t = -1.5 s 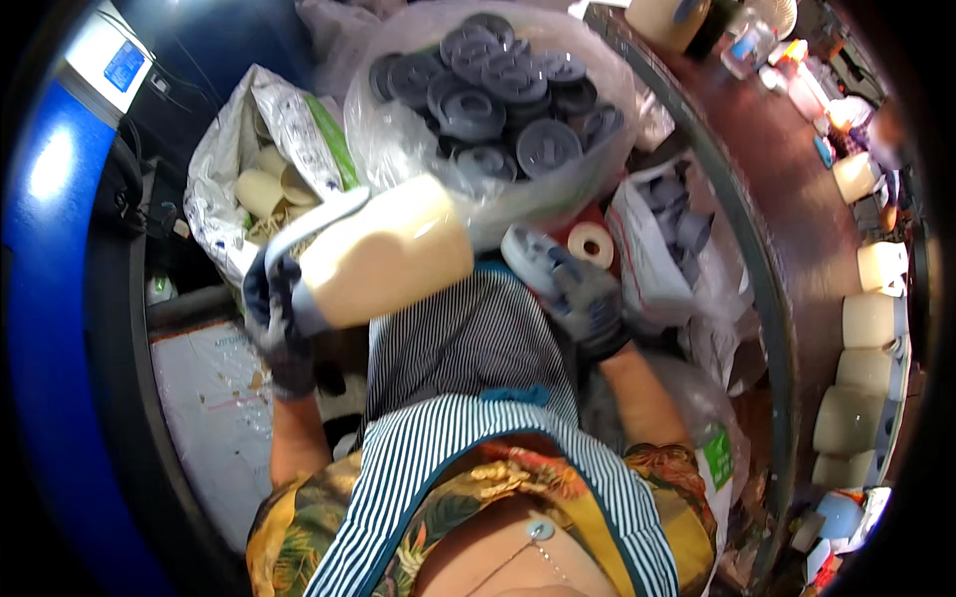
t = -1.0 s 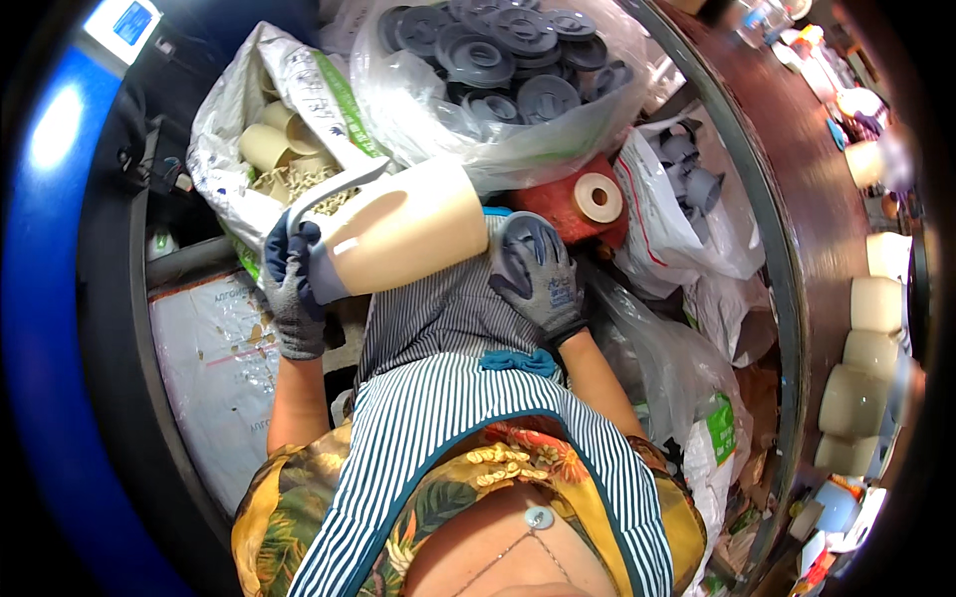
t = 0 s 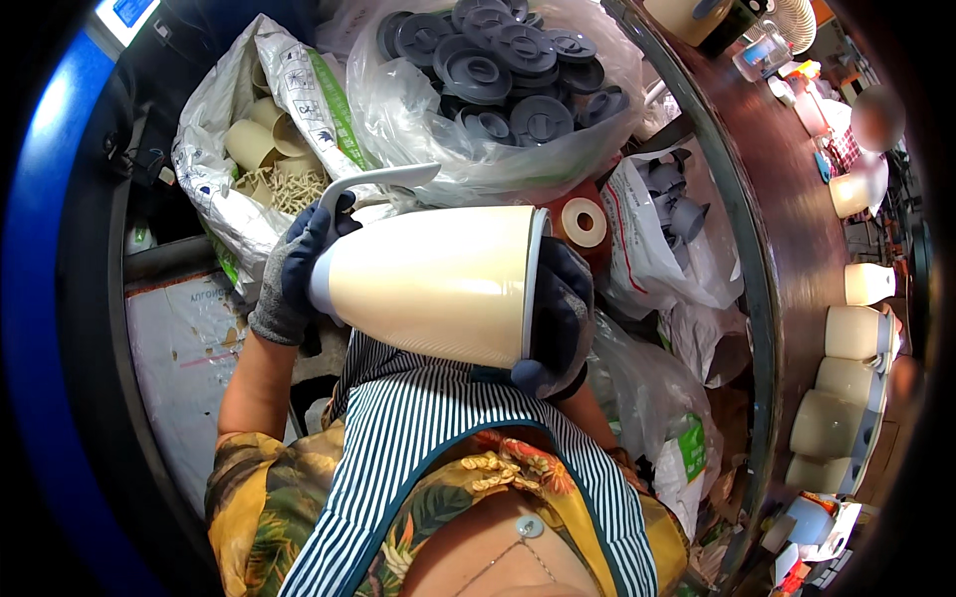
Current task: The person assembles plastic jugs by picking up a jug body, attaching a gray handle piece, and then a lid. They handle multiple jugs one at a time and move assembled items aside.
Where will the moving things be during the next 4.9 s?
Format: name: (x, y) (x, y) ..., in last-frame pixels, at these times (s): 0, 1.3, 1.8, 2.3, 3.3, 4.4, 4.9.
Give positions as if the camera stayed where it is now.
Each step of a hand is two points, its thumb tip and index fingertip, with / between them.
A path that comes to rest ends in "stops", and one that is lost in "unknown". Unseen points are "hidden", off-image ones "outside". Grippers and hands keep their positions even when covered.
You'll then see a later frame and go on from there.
cream jug with gray handle: (426, 281) (828, 412) hidden hidden hidden hidden hidden
gray handle piece with spout: hidden hidden hidden hidden (515, 260) (590, 195) (589, 199)
left hand: (315, 210)/(345, 203) (495, 236)/(514, 195) (402, 249)/(408, 226) (419, 271)/(429, 241) (474, 295)/(473, 224) (231, 300)/(233, 290) (237, 346)/(243, 343)
right hand: (500, 365)/(532, 271) (809, 310)/(823, 299) (556, 440)/(572, 439) (530, 446)/(544, 440) (562, 350)/(566, 300) (592, 223)/(619, 213) (583, 229)/(608, 208)

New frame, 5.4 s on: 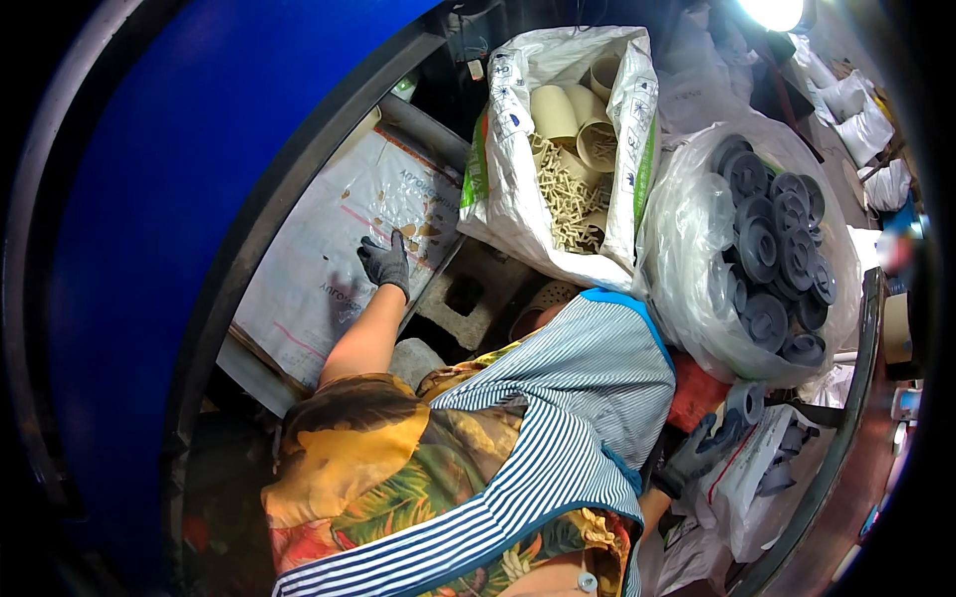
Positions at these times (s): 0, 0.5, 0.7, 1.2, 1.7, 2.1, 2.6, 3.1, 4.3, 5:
gray handle piece with spout: (744, 404) (744, 402) (744, 411) (747, 406) (747, 406) (747, 406) (746, 401) (697, 363) (678, 364) (660, 358)
cream jug body: hidden (419, 250) (420, 229) (645, 339) (642, 379) (630, 359) (614, 373) (611, 389) (607, 395) (599, 399)
cream plastic sprue: hidden (410, 284) (411, 268) (652, 330) (645, 371) hidden hidden hidden hidden hidden
left hand: (397, 232)/(362, 239) (421, 234)/(390, 212) (411, 210)/(393, 202) (605, 304)/(620, 264) (609, 415)/(639, 398) (625, 244)/(650, 230) (654, 329)/(673, 326) (650, 355)/(676, 330) (656, 359)/(679, 352) (664, 363)/(658, 340)
right hand: (712, 415)/(735, 413) (694, 407)/(716, 399) (681, 406)/(705, 393) (608, 389)/(698, 335) (595, 403)/(671, 374) (596, 406)/(674, 358) (730, 409)/(762, 422) (725, 401)/(718, 383) (700, 385)/(700, 370) (682, 380)/(689, 366)

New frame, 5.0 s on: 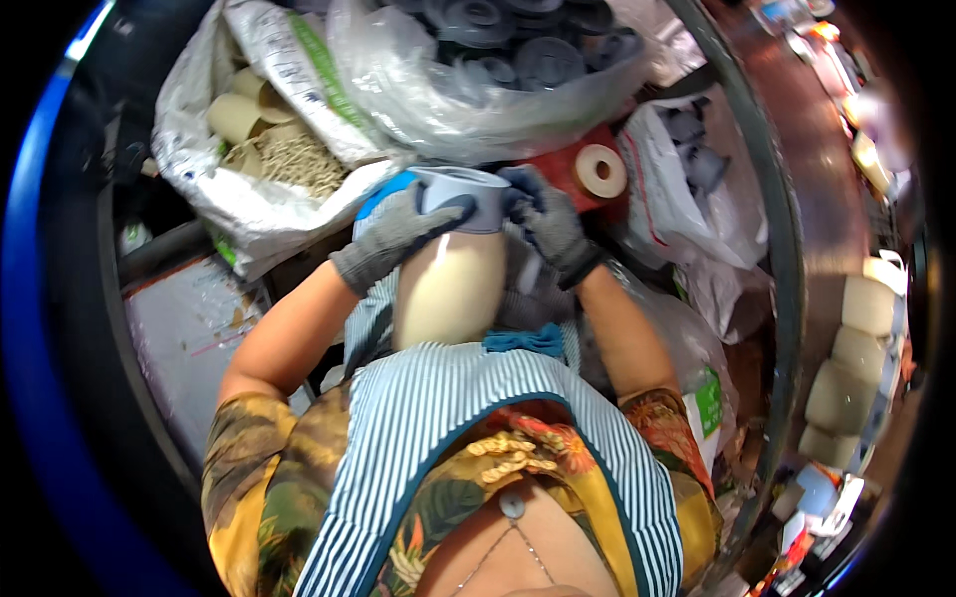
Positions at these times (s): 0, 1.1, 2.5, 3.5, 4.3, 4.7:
gray handle piece with spout: (463, 200) (613, 136) (295, 245) (289, 264) (288, 276) (279, 269)
cream jug body: (450, 287) (591, 185) (378, 175) (372, 202) (395, 250) (412, 243)
round gray lid: hidden hidden hidden (534, 116) (511, 230) (547, 223)
thick cream ring: (600, 172) (823, 164) (596, 171) stops
left hand: (464, 204)/(452, 186) (610, 181)/(606, 102) (326, 260)/(296, 208) (250, 244)/(260, 210) (258, 216)/(293, 193) (238, 208)/(261, 173)
right hand: (505, 195)/(503, 176) (727, 154)/(785, 122) (488, 33)/(464, 4) (518, 137)/(535, 93) (508, 327)/(516, 186) (553, 308)/(558, 171)

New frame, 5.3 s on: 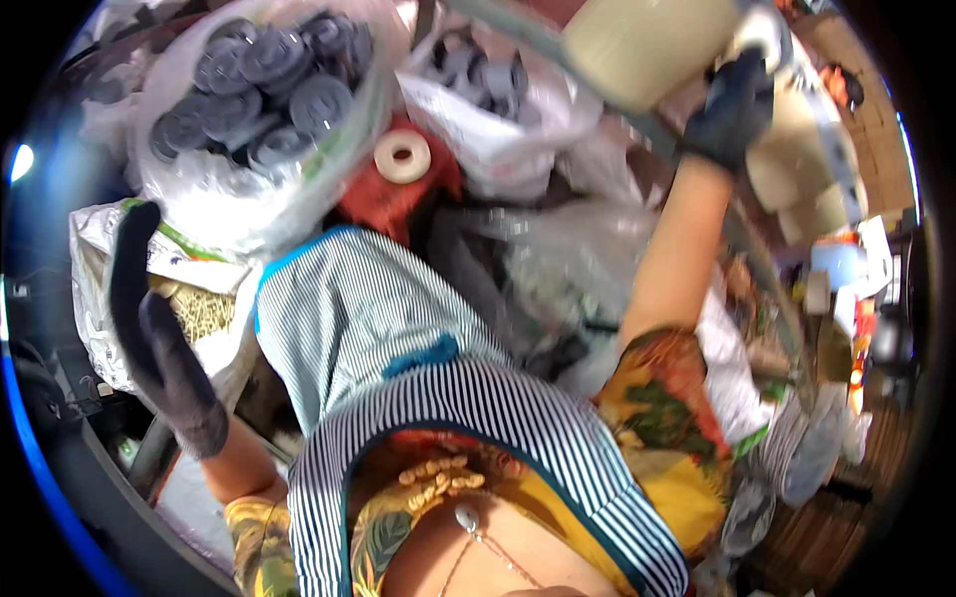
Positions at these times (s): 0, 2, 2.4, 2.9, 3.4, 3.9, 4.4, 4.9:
gray handle piece with spout: hidden (311, 239) (320, 219) (371, 120) (405, 118) (375, 143) stops
left hand: (147, 294)/(132, 219) (279, 254)/(291, 238) (297, 216)/(347, 215) (258, 300)/(277, 282) (206, 337)/(214, 314) (188, 450)/(188, 441) (234, 479)/(233, 470) (244, 494)/(258, 497)
right hand: (729, 45)/(718, 55) (397, 258)/(376, 211) (322, 174)/(300, 171) (414, 143)/(414, 121) (442, 123)/(446, 112) (310, 228)/(293, 205) (305, 256)/(279, 239) (306, 251)/(285, 235)

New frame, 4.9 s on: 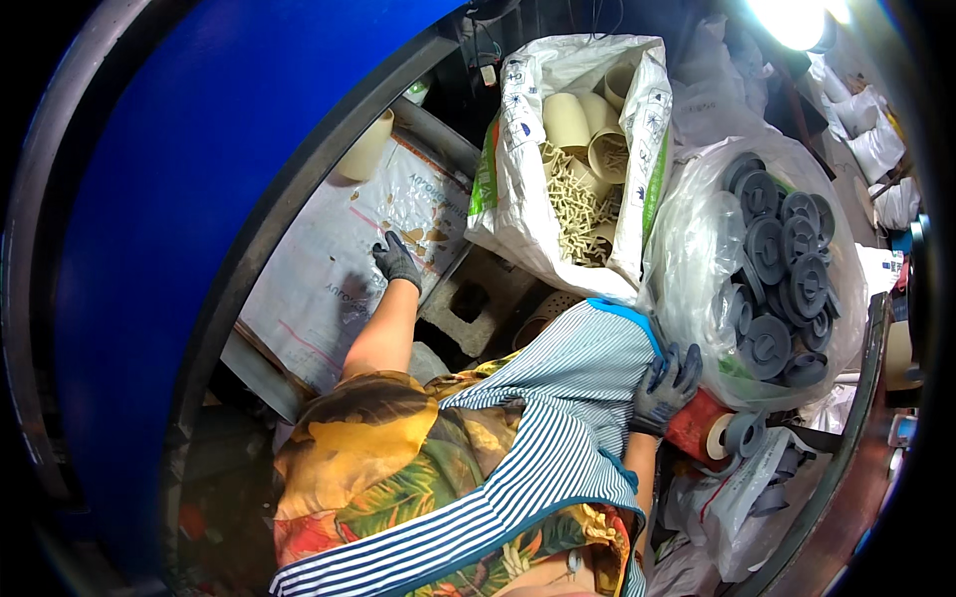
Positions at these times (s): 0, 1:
cream jug body: (364, 146) (523, 268)
left hand: (385, 232)/(378, 242) (463, 238)/(481, 226)
right hand: (660, 362)/(678, 347) (553, 372)/(635, 284)

